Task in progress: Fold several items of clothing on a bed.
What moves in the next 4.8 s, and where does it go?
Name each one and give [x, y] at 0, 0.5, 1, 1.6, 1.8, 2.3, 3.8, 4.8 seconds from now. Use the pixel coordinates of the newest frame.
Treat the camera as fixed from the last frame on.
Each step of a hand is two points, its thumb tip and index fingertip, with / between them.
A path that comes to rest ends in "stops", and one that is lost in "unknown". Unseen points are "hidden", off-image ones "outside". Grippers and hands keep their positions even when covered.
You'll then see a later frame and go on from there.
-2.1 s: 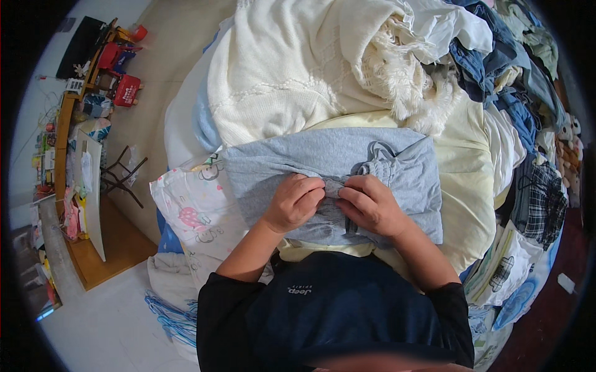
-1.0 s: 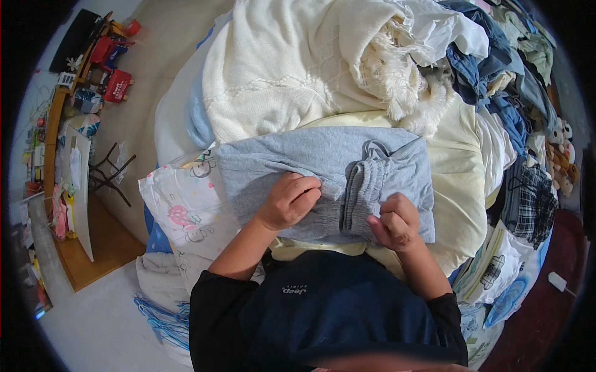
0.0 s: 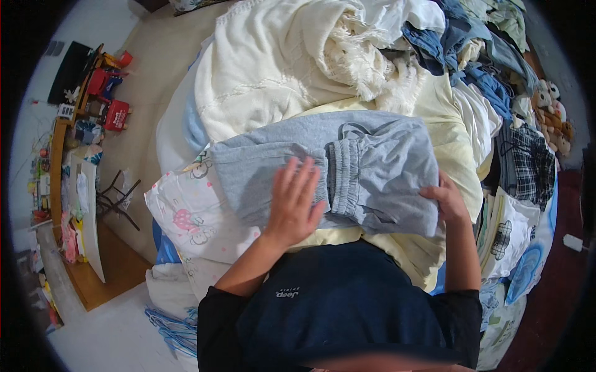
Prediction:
light grey sweatpants: [330, 173] [287, 177] [272, 182] [272, 182] [273, 181] [271, 178] [304, 178] [302, 176]
left hand: [322, 202]/[318, 167] [270, 217]/[284, 189] [315, 255]/[323, 234] [322, 237]/[329, 218] [317, 245]/[321, 226] [328, 228]/[325, 201] [301, 240]/[315, 226] [248, 181]/[244, 178]
right hand: [424, 192]/[414, 167] [252, 223]/[254, 167] [231, 213]/[229, 174] [266, 157]/[259, 131] [284, 119]/[290, 101] [293, 113]/[304, 114] [370, 175]/[348, 176] [303, 203]/[311, 157]

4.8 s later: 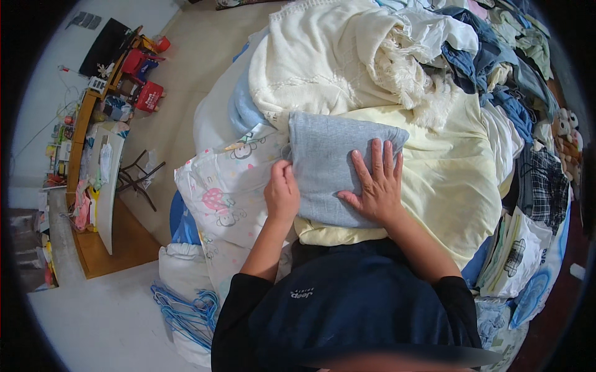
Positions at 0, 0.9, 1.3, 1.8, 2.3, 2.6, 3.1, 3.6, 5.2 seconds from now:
light grey sweatpants: [343, 169] [345, 170] [348, 172] [346, 170] [335, 128] [324, 176] [322, 177] [318, 177] [519, 220]
left hand: [289, 167]/[286, 164] [303, 186]/[284, 159] [340, 201]/[330, 171] [326, 188]/[312, 158] [278, 164]/[307, 144] [288, 188]/[314, 180] [304, 219]/[305, 211] [270, 202]/[284, 194] [428, 193]/[454, 185]
right hand: [340, 194]/[355, 151] [400, 192]/[402, 173] [389, 192]/[380, 179] [369, 187]/[367, 170] [266, 216]/[265, 187] [338, 199]/[336, 190] [380, 165]/[390, 160] [372, 165]/[379, 147] [538, 249]/[546, 223]

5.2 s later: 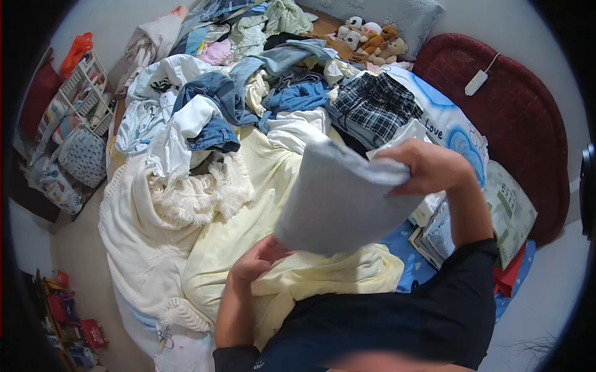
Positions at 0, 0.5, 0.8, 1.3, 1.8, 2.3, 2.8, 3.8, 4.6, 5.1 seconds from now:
light grey sweatpants: [343, 200] [369, 273] [356, 249] [368, 59] [375, 92] [373, 94] [364, 91] [363, 92] [368, 97] [368, 97]
left hand: [267, 267]/[288, 229] [342, 301]/[353, 254] [313, 259]/[317, 219] [231, 221]/[231, 215] [243, 226]/[244, 222] [246, 230]/[247, 225] [250, 232]/[249, 228] [256, 238]/[255, 233] [263, 239]/[261, 235] [270, 240]/[266, 232]
right hand: [387, 189]/[370, 162] [420, 257]/[392, 241] [400, 251]/[381, 236] [407, 85]/[402, 84] [401, 103]/[402, 108] [399, 112]/[407, 116] [374, 95]/[396, 84] [384, 75]/[399, 67] [356, 104]/[364, 84] [332, 161]/[332, 153]

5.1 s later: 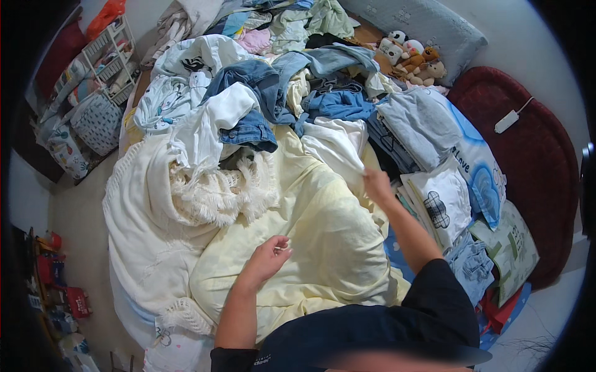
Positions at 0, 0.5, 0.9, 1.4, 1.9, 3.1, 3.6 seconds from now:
white linen trousers: [335, 149] [376, 125] [378, 170] [358, 180] [292, 252] [290, 254] [323, 67]
left hand: [291, 251]/[286, 240] [285, 248]/[281, 237] [296, 255]/[291, 228] [253, 258]/[264, 248] [192, 294]/[207, 271] [291, 311]/[247, 296] [126, 53]/[135, 46]
right hand: [362, 177]/[363, 169] [449, 87]/[454, 65] [444, 10]/[427, 3] [486, 64]/[471, 57] [338, 195]/[333, 168] [349, 185]/[334, 171] outside

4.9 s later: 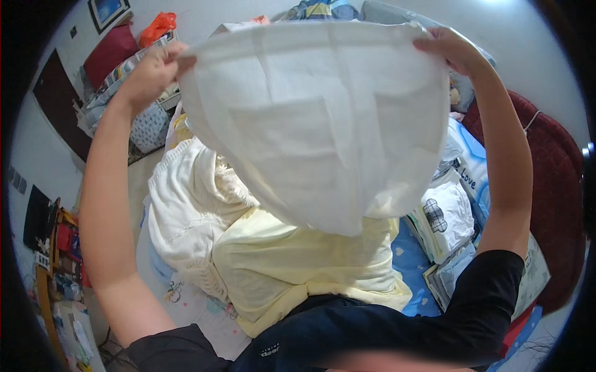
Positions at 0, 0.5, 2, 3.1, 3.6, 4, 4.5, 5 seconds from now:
white linen trousers: [321, 126] [313, 66] [305, 227] stops
right hand: [416, 36]/[412, 32] [512, 86]/[520, 67] [329, 290]/[327, 281] [323, 288]/[317, 279] [321, 289]/[314, 278] [318, 288]/[313, 279] [318, 290]/[313, 282] [321, 292]/[316, 283]

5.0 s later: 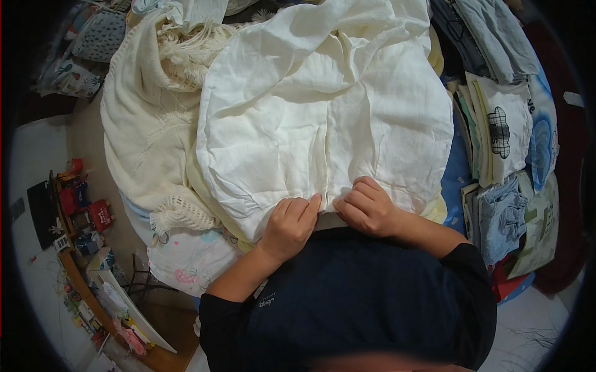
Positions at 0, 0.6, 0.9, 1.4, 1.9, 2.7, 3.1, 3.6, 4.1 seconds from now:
white linen trousers: [326, 112] [327, 108] [331, 108] [336, 104] [335, 105] [335, 104] [334, 106] [322, 114] [331, 120]
left hand: [313, 214]/[319, 196] [311, 223]/[318, 208] [321, 197]/[318, 189] [318, 150]/[307, 158] [313, 141]/[310, 151] [334, 108]/[328, 114] [307, 144]/[302, 133] [261, 237]/[254, 222] [251, 232]/[243, 221]
right hand: [346, 214]/[341, 203] [361, 212]/[358, 204] [363, 196]/[364, 192] [350, 169]/[350, 165] [330, 147]/[332, 142] [338, 193]/[337, 190] [338, 182]/[344, 177] [406, 217]/[414, 194] [412, 215]/[434, 181]

